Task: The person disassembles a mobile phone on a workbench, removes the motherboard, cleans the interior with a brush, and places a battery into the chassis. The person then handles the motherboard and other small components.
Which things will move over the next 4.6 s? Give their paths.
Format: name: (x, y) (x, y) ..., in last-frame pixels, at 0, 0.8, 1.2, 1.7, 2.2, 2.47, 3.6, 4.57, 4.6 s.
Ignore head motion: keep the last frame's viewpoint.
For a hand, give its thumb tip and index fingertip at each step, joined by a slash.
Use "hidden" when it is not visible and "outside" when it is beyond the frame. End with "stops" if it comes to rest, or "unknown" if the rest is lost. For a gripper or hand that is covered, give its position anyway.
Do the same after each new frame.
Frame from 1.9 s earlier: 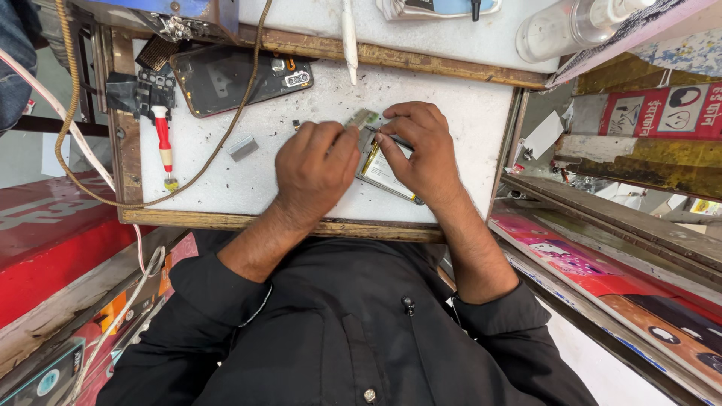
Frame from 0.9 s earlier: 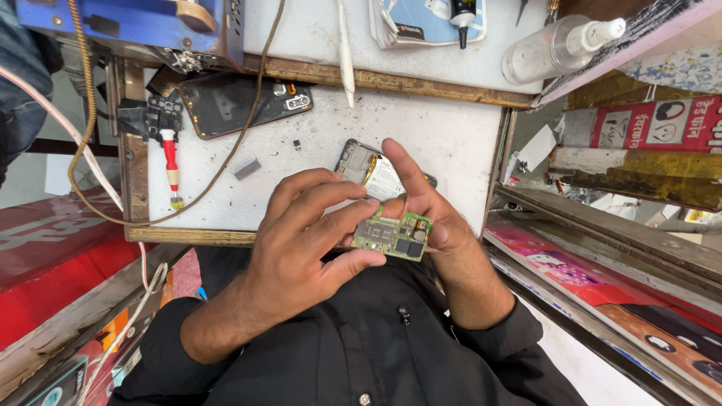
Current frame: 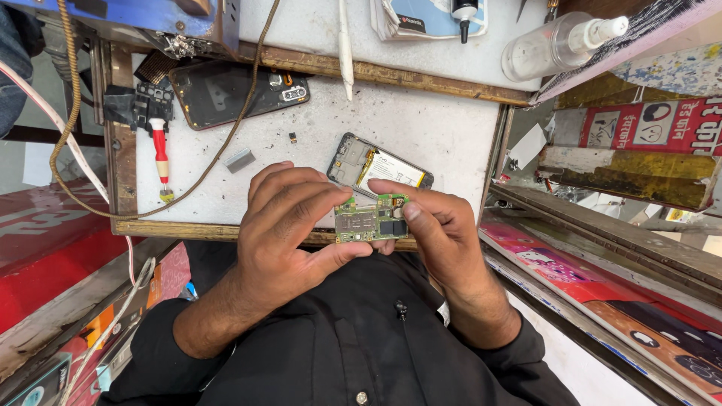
green phone motherboard: (371, 219) (369, 219) (356, 201) (361, 205) (364, 208) (364, 208) (356, 164) (369, 165) (369, 165)
left hand: (369, 257)/(345, 194) (368, 257)/(343, 195) (358, 237)/(330, 188) (358, 240)/(340, 214) (364, 249)/(341, 178) (362, 248)/(340, 177) (337, 183)/(327, 118) (356, 207)/(347, 135) (355, 207)/(347, 136)
right hand: (409, 205)/(373, 188) (404, 207)/(373, 190) (399, 207)/(378, 188) (392, 194)/(382, 185) (393, 196)/(385, 189) (392, 195)/(384, 188) (375, 195)/(365, 167) (384, 196)/(375, 163) (384, 196)/(375, 163)

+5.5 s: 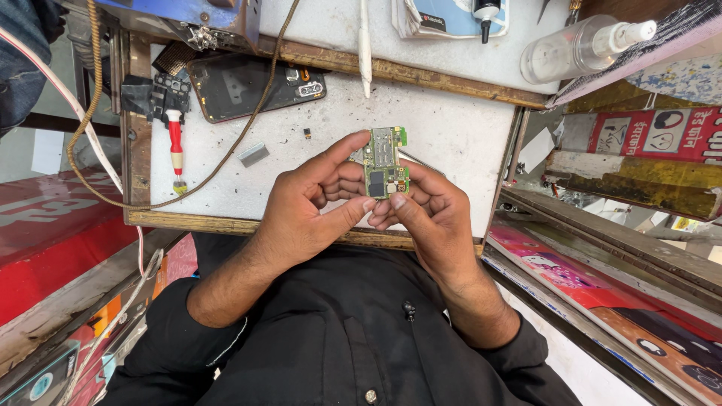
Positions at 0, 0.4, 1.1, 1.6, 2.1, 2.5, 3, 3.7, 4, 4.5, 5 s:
green phone motherboard: (385, 164) (381, 162) (388, 178) (389, 179) (390, 188) (412, 152) (410, 154) (415, 155) stops
white toothbrush: (364, 47) (364, 47) (364, 47) (364, 47) (364, 47) (364, 47) (364, 47) (447, 38) outside outside (457, 17)
left hand: (370, 204)/(364, 132) (372, 193)/(368, 135) (364, 196)/(373, 149) (366, 197)/(375, 151) (369, 200)/(375, 150) (164, 138)/(154, 125) (261, 128)/(250, 102) (423, 78)/(439, 21) outside (644, 40)/(661, 27) (611, 10)/(615, 14)
right hand: (397, 196)/(389, 160) (393, 200)/(388, 163) (405, 203)/(393, 168) (405, 204)/(396, 167) (394, 183)/(374, 164) (443, 141)/(405, 117) (440, 136)/(406, 120) (446, 130)/(414, 126) (450, 128)/(413, 126) (444, 126)/(408, 125) (453, 124)/(411, 128)

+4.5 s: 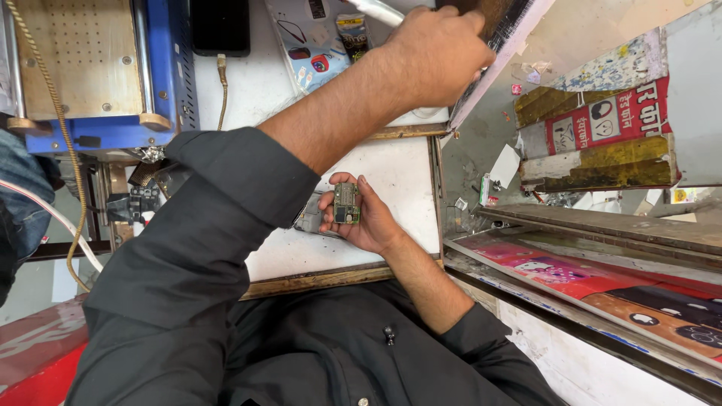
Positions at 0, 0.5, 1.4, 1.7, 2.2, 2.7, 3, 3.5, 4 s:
green phone motherboard: (347, 203) (349, 204) (364, 215) (355, 233) stops
white toothbrush: (389, 16) (325, 100) (231, 224) (242, 232) (243, 235) (245, 236) (247, 235) (259, 252) (277, 266)
left hand: (474, 75)/(482, 64) (452, 59)/(457, 60) (246, 232)/(250, 210) (258, 243)/(263, 222) (260, 246)/(266, 223) (261, 246)/(267, 224) (262, 245)/(268, 225) (274, 257)/(276, 236) (290, 271)/(289, 249)
right hand: (363, 175)/(332, 182) (371, 171)/(336, 183) (386, 189)/(367, 190) (381, 205)/(359, 209) (382, 203)/(356, 202) (383, 203)/(357, 203) stops

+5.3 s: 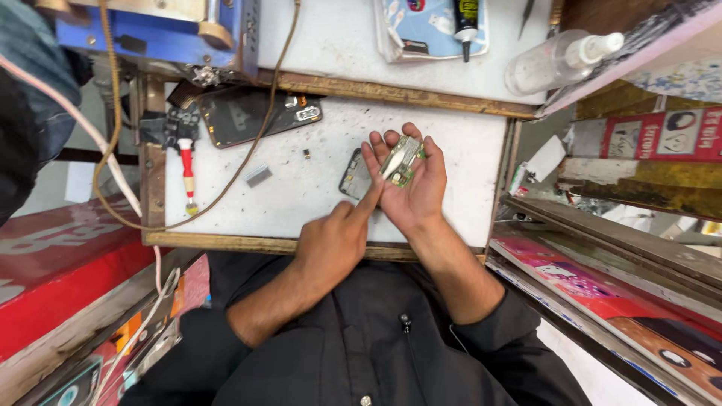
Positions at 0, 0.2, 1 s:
right hand: (428, 136)/(409, 129) (425, 130)/(409, 123) (415, 136)/(389, 122)

